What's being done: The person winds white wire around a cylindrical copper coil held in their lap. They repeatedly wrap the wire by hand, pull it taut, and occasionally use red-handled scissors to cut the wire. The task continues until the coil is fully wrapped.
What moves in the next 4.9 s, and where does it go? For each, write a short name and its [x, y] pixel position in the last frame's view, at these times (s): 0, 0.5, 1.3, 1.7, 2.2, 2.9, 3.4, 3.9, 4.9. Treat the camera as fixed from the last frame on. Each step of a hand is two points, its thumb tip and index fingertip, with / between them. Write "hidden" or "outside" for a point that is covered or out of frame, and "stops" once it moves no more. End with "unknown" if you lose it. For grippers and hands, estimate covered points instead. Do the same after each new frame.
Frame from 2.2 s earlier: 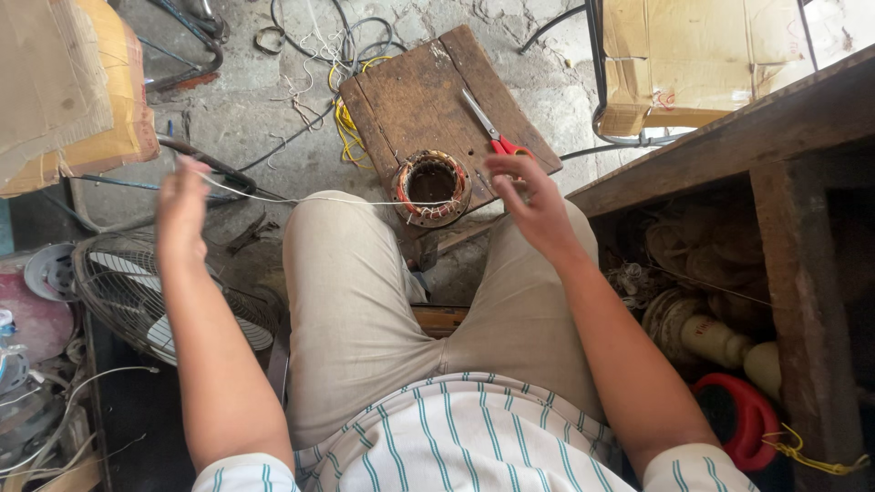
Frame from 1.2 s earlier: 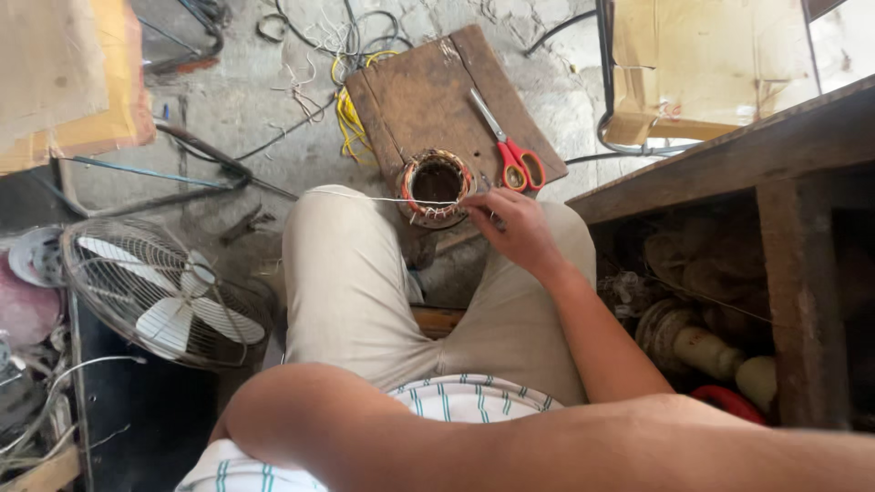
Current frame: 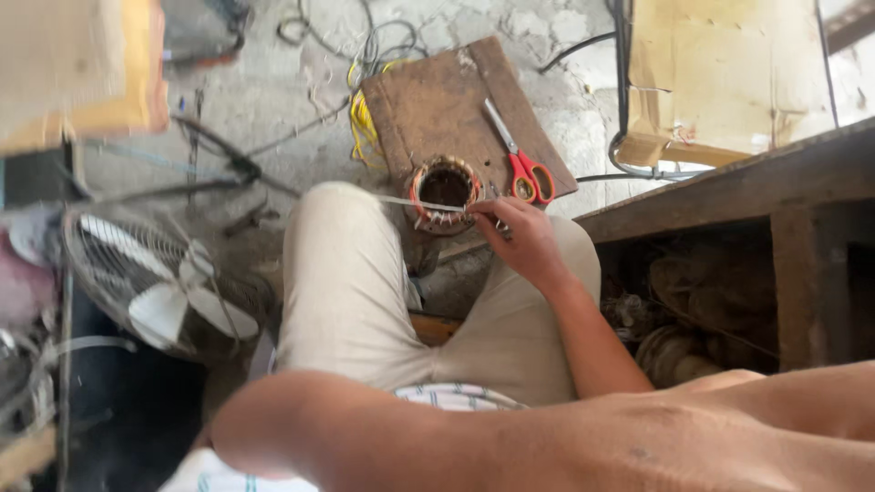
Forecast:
copper-wound motor stator coil: [444, 194] [450, 172] [453, 154] [449, 151] [448, 157] [453, 148] [454, 149] [451, 147] [445, 142]
red-handled scissors: [514, 153] [514, 153] [525, 161] [566, 178] [541, 189] [511, 193] [531, 193] [524, 193] [475, 210]
white binding string: [387, 200] [389, 175] [354, 159] stops
left hand: outside [704, 346]/[729, 267] [462, 195]/[465, 175] [449, 193]/[454, 176] [457, 192]/[453, 175] [454, 195]/[453, 176] [453, 196]/[451, 175] [452, 191]/[451, 170] [452, 176]/[464, 171]
right hand: [478, 214]/[474, 205] [485, 196]/[482, 185] [504, 218]/[549, 162] [517, 206]/[554, 180] [517, 197]/[533, 171] [512, 201]/[521, 189] [510, 194]/[517, 183] [509, 193]/[516, 191] [466, 226]/[482, 224]

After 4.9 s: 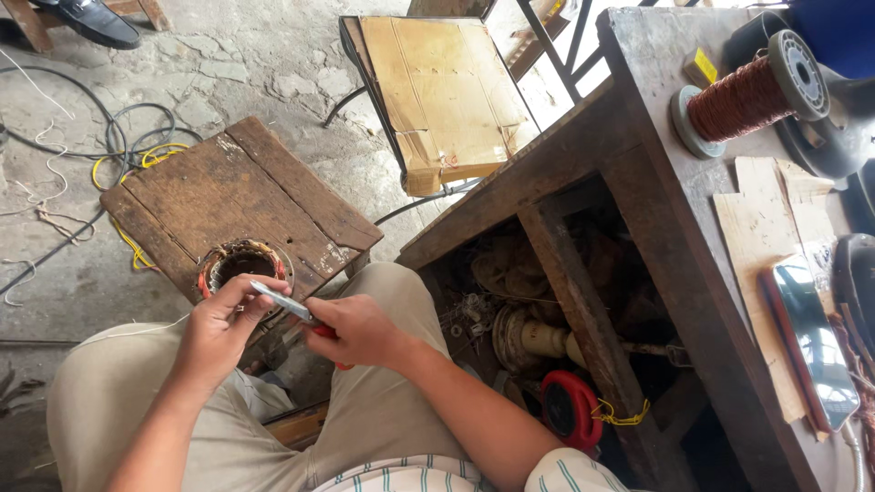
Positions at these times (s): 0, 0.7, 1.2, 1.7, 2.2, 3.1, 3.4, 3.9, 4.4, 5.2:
copper-wound motor stator coil: [245, 277] [245, 277] [245, 277] [264, 283] [271, 277] [270, 273] [267, 274] [270, 273] [266, 267] [254, 277]
red-handled scissors: [309, 317] [280, 274] [371, 257] [340, 271] [339, 278] [370, 255] [342, 260] [359, 245] [337, 249] [373, 262]
left hand: [270, 299]/[281, 287] [249, 296]/[249, 288] [292, 317]/[285, 303] [219, 269]/[209, 256] [245, 281]/[224, 257] [300, 289]/[223, 258] [299, 303]/[224, 255] [290, 308]/[240, 252] [274, 297]/[283, 285] [298, 288]/[284, 288]
right hand: [307, 336]/[322, 326] [324, 282]/[348, 271] [363, 266]/[350, 266] [346, 278]/[347, 278] [341, 284]/[344, 290] [360, 268]/[360, 275] [347, 278]/[352, 283] [356, 272]/[359, 274] [360, 271]/[348, 239] [363, 251]/[363, 256]

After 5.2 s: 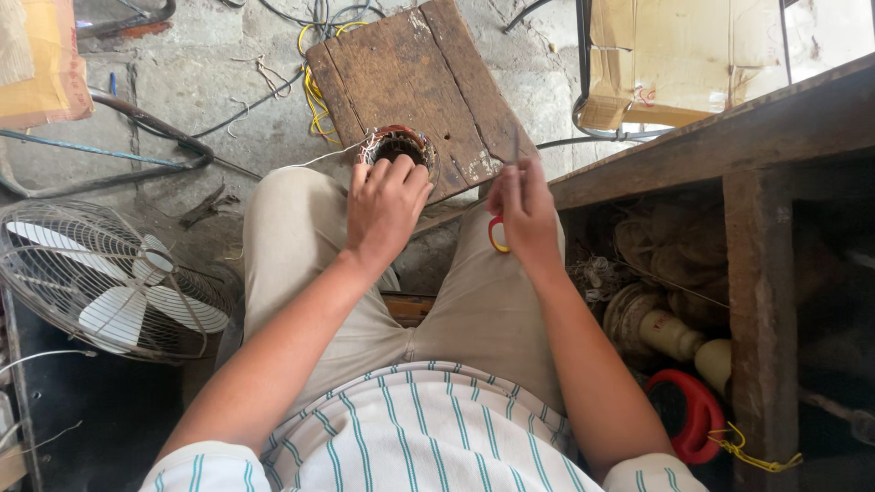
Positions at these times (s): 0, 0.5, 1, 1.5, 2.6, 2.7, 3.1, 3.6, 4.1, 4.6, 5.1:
copper-wound motor stator coil: [398, 161] [402, 166] [406, 169] [409, 168] [420, 157] [421, 156] [420, 152] [422, 150] [423, 153] [418, 153] [412, 152]
red-handled scissors: [511, 187] [470, 195] [463, 200] [464, 202] [450, 220] [447, 221] [435, 225] [435, 223] [427, 230] [424, 230] [455, 195]
left hand: [432, 187]/[419, 182] [430, 196]/[429, 191] [441, 184]/[424, 182] [439, 196]/[422, 176] [406, 149]/[396, 146] [406, 150]/[396, 147] [400, 147]/[392, 143] [406, 152]/[399, 147] [410, 157]/[403, 148] [405, 149]/[395, 146] [395, 143]/[387, 143]
right hand: [505, 172]/[502, 178] [458, 214]/[471, 211] [450, 216]/[457, 208] [451, 224]/[449, 204] [450, 242]/[424, 221] [447, 244]/[421, 223] [435, 252]/[407, 228] [439, 251]/[404, 228] [418, 235]/[409, 246] [427, 227]/[419, 247] [448, 213]/[438, 204]

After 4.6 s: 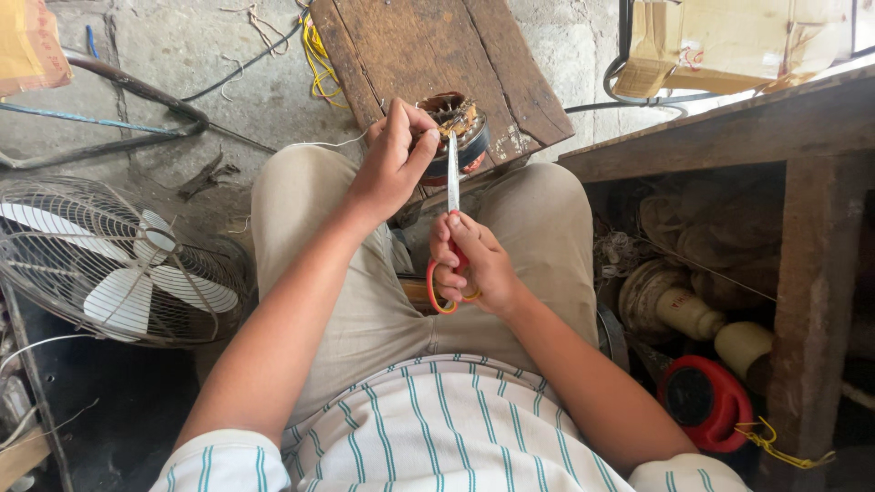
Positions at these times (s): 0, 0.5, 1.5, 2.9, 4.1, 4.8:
red-handled scissors: [454, 221] [488, 182] [487, 118] stops
left hand: [435, 131]/[423, 127] [424, 124]/[415, 123] [447, 148]/[437, 141] [448, 163]/[441, 152] [452, 153]/[448, 142] [462, 164]/[455, 150]
right hand: [457, 218]/[448, 240] [481, 203]/[468, 191] [459, 150]/[477, 132] [541, 113]/[541, 118] [467, 159]/[466, 146] [476, 168]/[476, 146]

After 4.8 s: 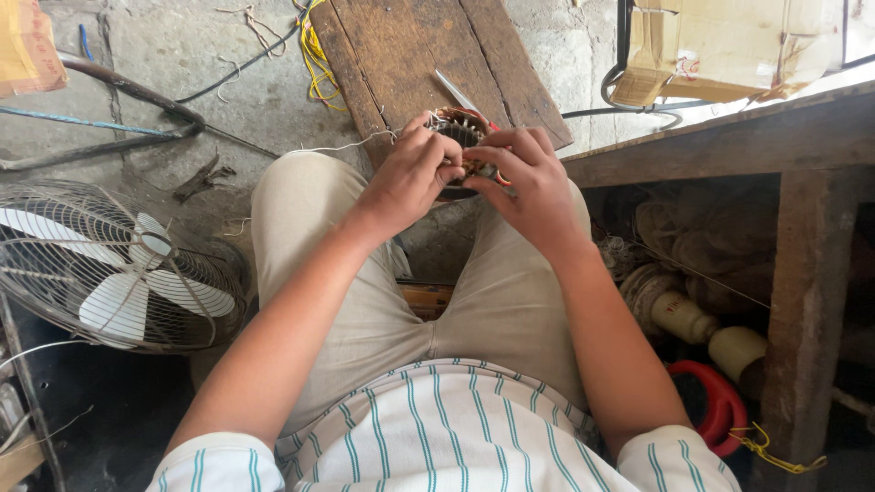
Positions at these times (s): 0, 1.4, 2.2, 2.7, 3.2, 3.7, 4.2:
copper-wound motor stator coil: [458, 150] [444, 137] [450, 154] [447, 153] [450, 151] [461, 158] [462, 156]
left hand: [461, 171]/[454, 157] [428, 126]/[422, 122] [433, 162]/[444, 156] [435, 164]/[445, 157] [445, 169]/[451, 156] [474, 194]/[470, 169] [462, 184]/[466, 164]
right hand: [476, 176]/[476, 154] [487, 146]/[491, 131] [484, 156]/[486, 143] [479, 162]/[493, 161] [478, 163]/[488, 157] [499, 163]/[507, 154] [500, 161]/[511, 128]

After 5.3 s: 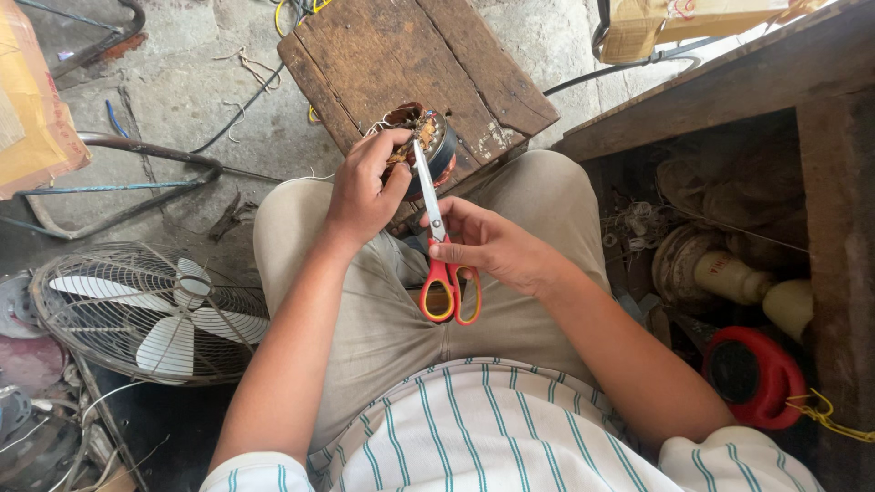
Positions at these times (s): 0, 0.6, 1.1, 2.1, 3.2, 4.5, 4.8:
red-handled scissors: [437, 228] [440, 227] [444, 216] [458, 213] [457, 213] [498, 170] [487, 114]
left hand: [401, 161]/[407, 139] [405, 163]/[410, 139] [407, 165]/[410, 139] [439, 163]/[418, 157] [441, 159]/[415, 155] [399, 139]/[388, 153] [413, 147]/[396, 159]
right hand: [432, 251]/[425, 228] [426, 249]/[428, 229] [445, 215]/[435, 229] [455, 203]/[446, 225] [454, 204]/[446, 228] [489, 173]/[482, 171] [478, 161]/[500, 107]

